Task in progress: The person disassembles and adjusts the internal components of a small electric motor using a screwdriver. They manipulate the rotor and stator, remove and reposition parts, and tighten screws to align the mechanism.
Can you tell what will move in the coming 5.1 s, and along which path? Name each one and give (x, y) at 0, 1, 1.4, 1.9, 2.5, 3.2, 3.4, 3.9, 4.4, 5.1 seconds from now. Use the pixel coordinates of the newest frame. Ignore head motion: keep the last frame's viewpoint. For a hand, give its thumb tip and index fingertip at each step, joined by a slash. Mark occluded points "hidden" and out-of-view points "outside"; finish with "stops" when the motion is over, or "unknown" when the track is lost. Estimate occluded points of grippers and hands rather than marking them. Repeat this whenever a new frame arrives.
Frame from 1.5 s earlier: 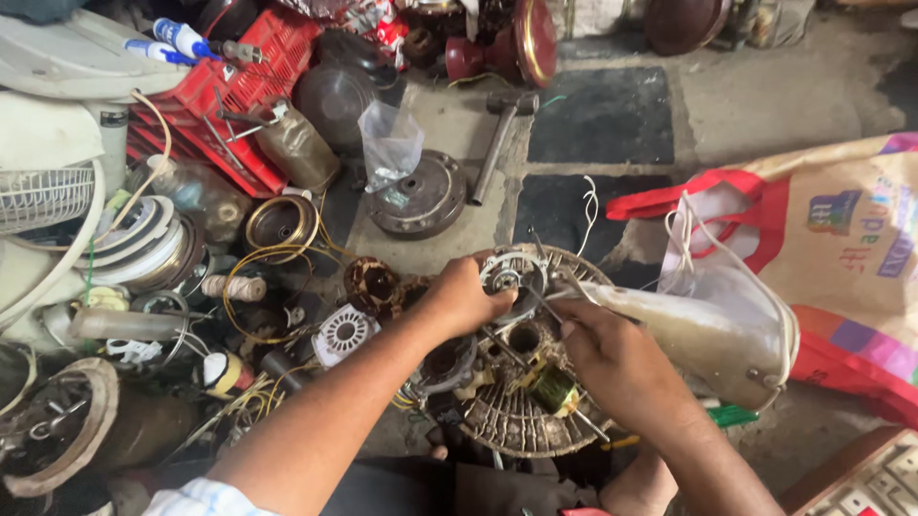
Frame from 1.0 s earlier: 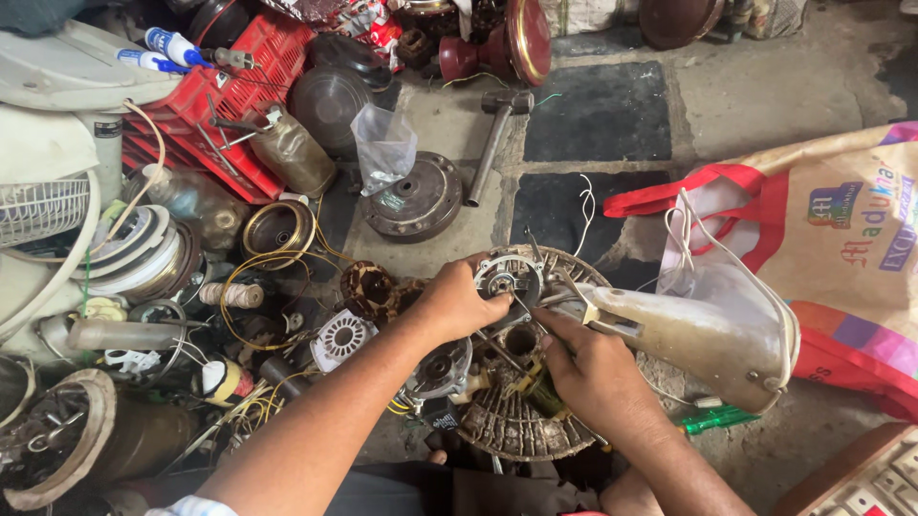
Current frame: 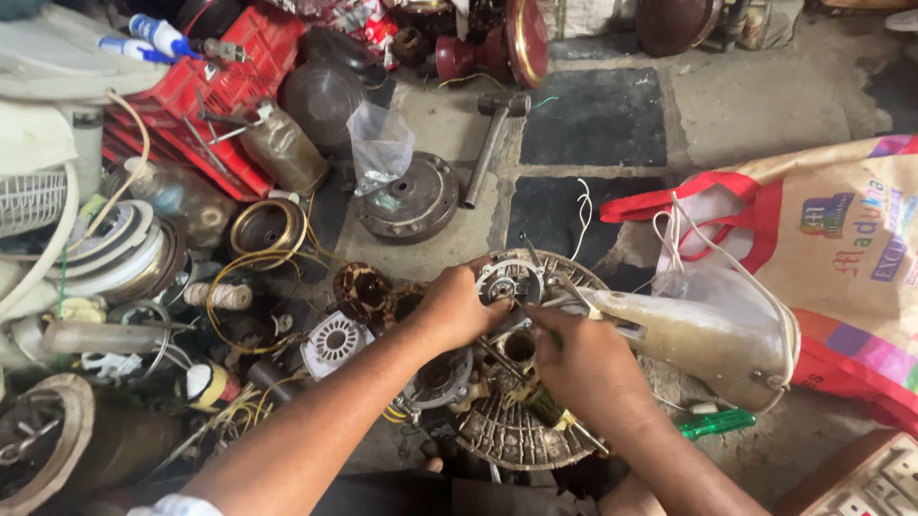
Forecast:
right hand: (538, 337)/(528, 311) (543, 336)/(531, 309) (543, 328)/(528, 305) (543, 342)/(531, 309) (543, 333)/(531, 307) (547, 341)/(538, 315) (546, 338)/(535, 311) (543, 336)/(528, 319) (545, 315)/(536, 300) (545, 337)/(535, 313)

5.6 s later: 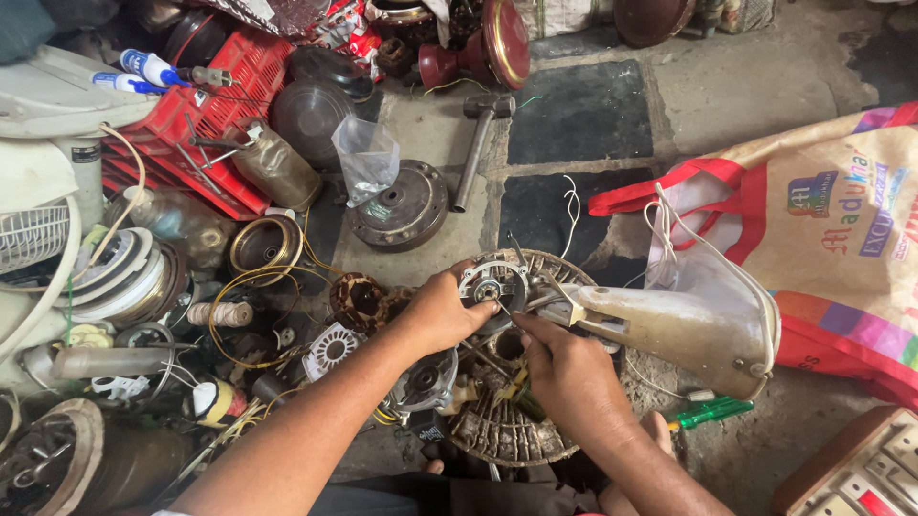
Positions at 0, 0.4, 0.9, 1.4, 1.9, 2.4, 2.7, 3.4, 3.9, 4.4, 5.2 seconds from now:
thin-shafted screwdriver: (511, 315) (509, 313) (505, 305) (503, 308) (516, 318) (515, 316) (518, 316) (515, 318) (516, 320) (515, 324) (490, 312)
right hand: (527, 338)/(518, 315) (527, 338)/(516, 314) (526, 322)/(517, 310) (518, 323)/(507, 309) (539, 360)/(526, 321) (539, 351)/(524, 315) (538, 347)/(527, 321) (539, 353)/(527, 324) (538, 349)/(523, 321) (542, 360)/(528, 329) (503, 357)/(512, 323)

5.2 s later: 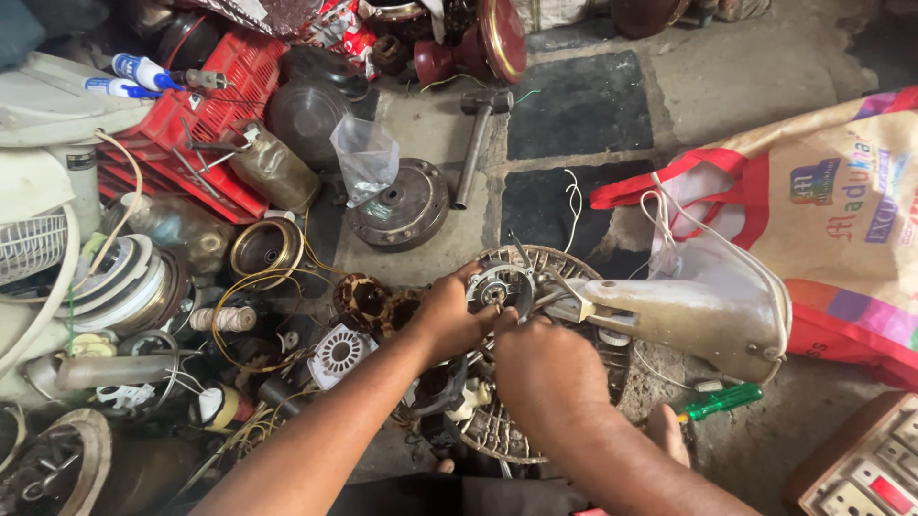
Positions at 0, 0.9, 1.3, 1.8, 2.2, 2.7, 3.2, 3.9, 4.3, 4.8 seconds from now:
thin-shafted screwdriver: (503, 312) (528, 317) (524, 321) (531, 321) (529, 319) (529, 319) (529, 321) (523, 320) (522, 316) (503, 317)
right hand: (518, 358)/(526, 323) (558, 350)/(541, 323) (545, 346)/(537, 325) (555, 337)/(543, 319) (553, 346)/(540, 325) (553, 349)/(544, 324) (552, 346)/(542, 328) (545, 346)/(535, 321) (538, 347)/(528, 324) (529, 368)/(524, 335)

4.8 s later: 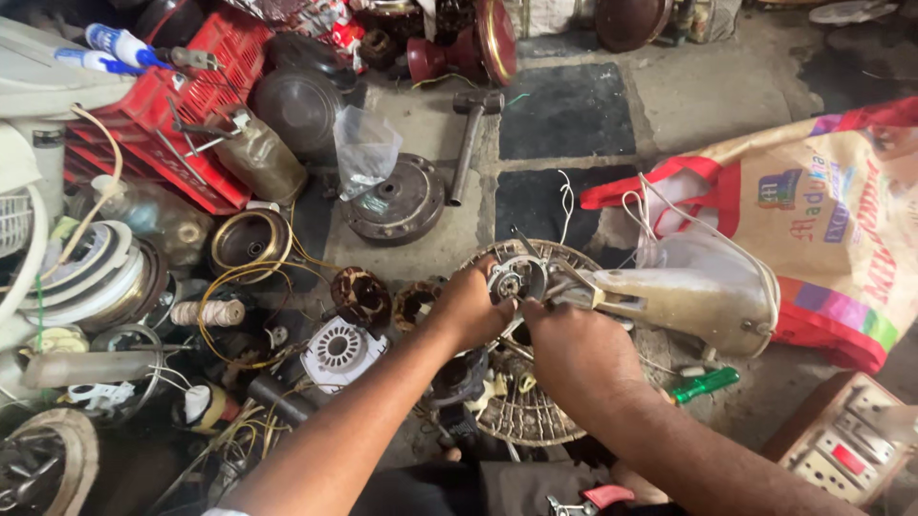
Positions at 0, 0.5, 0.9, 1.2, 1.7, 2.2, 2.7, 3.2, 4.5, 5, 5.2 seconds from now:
thin-shafted screwdriver: (522, 302) (535, 312) (535, 314) (534, 313) (531, 313) (532, 314) (530, 315) (531, 314) (531, 314) (534, 314) (552, 317)
right hand: (548, 349)/(541, 319) (555, 345)/(543, 315) (557, 345)/(542, 315) (557, 341)/(542, 313) (552, 334)/(537, 315) (555, 339)/(541, 317) (555, 341)/(539, 315) (554, 335)/(538, 318) (554, 337)/(539, 315) (547, 323)/(535, 310) (553, 307)/(531, 305)

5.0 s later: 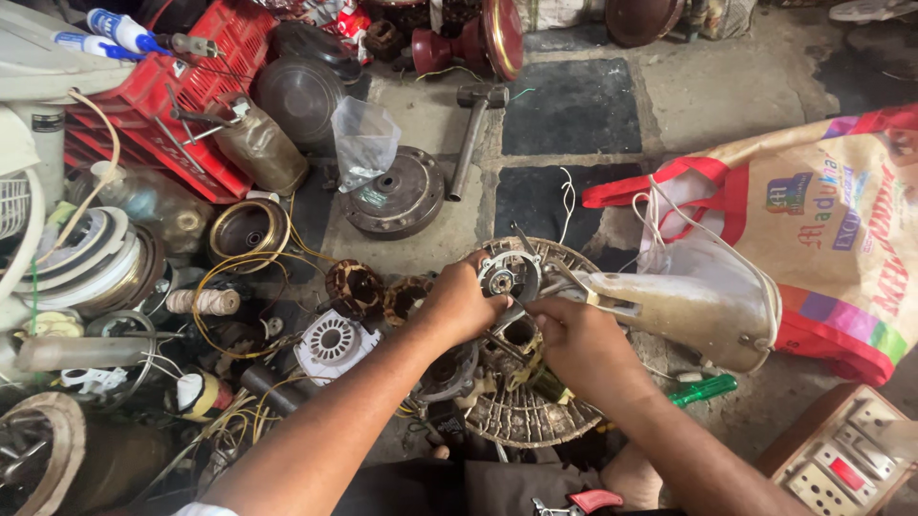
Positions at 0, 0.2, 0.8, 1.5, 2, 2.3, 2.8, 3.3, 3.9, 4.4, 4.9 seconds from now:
thin-shafted screwdriver: (526, 310) (545, 312) (529, 309) (524, 309) stops
right hand: (539, 319)/(527, 306) (545, 303)/(524, 300) (548, 325)/(530, 310) (548, 330)/(532, 308) (550, 320)/(531, 304) (551, 331)/(532, 305) (547, 338)/(534, 310) stops

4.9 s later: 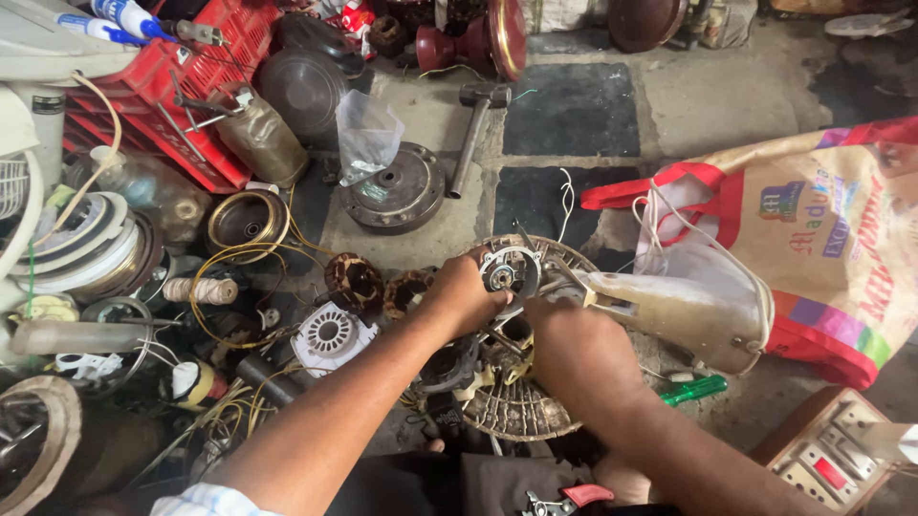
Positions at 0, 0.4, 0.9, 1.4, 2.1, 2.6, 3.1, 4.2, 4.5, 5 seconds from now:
right hand: (547, 335)/(538, 313) (550, 336)/(538, 313) (540, 332)/(534, 309) (535, 317)/(527, 302) (544, 327)/(534, 304) (557, 306)/(546, 296) (557, 318)/(548, 302) (553, 317)/(536, 301) (547, 325)/(536, 298) (551, 301)/(539, 289)

